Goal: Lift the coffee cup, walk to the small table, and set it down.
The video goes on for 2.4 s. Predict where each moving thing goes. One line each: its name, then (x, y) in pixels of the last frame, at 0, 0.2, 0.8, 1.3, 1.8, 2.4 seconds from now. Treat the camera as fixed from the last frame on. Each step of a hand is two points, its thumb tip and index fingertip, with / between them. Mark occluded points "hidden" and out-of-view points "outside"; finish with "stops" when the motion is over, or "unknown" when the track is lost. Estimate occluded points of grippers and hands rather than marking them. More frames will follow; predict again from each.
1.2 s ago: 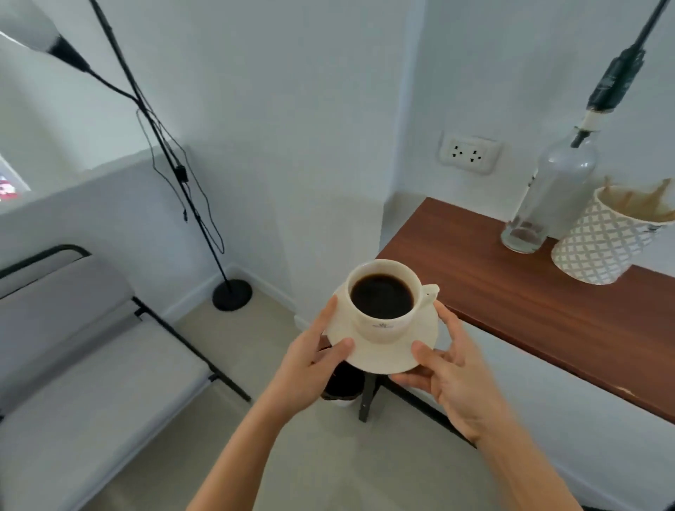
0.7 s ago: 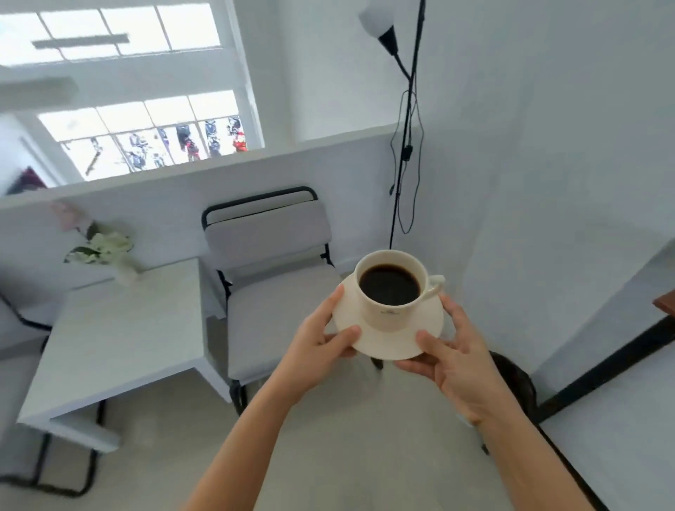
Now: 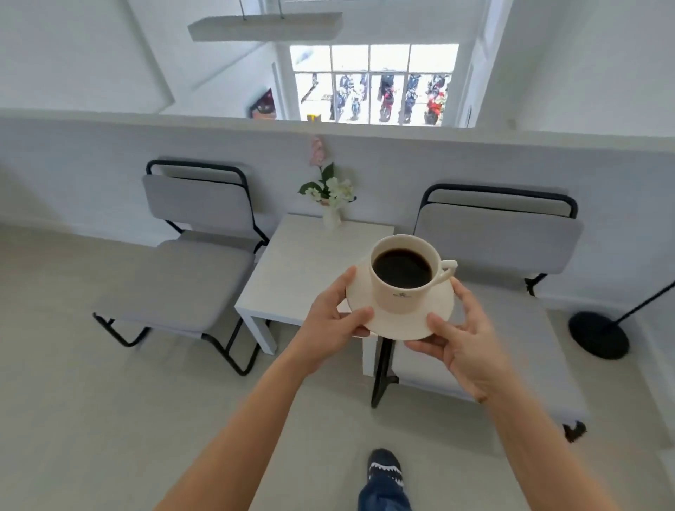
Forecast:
white coffee cup with saucer: (401, 286) (356, 244) (304, 222) (309, 258) (312, 285) (315, 286)
left hand: (369, 313)/(354, 267) (334, 267)/(324, 228) (285, 235)/(279, 211) (295, 265)/(292, 246) (299, 292)/(298, 276) (303, 291)/(303, 272)
right hand: (426, 320)/(443, 276) (378, 268)/(389, 234) (311, 233)/(328, 215) (314, 264)/(329, 253) (317, 293)/(330, 282) (320, 295)/(335, 285)

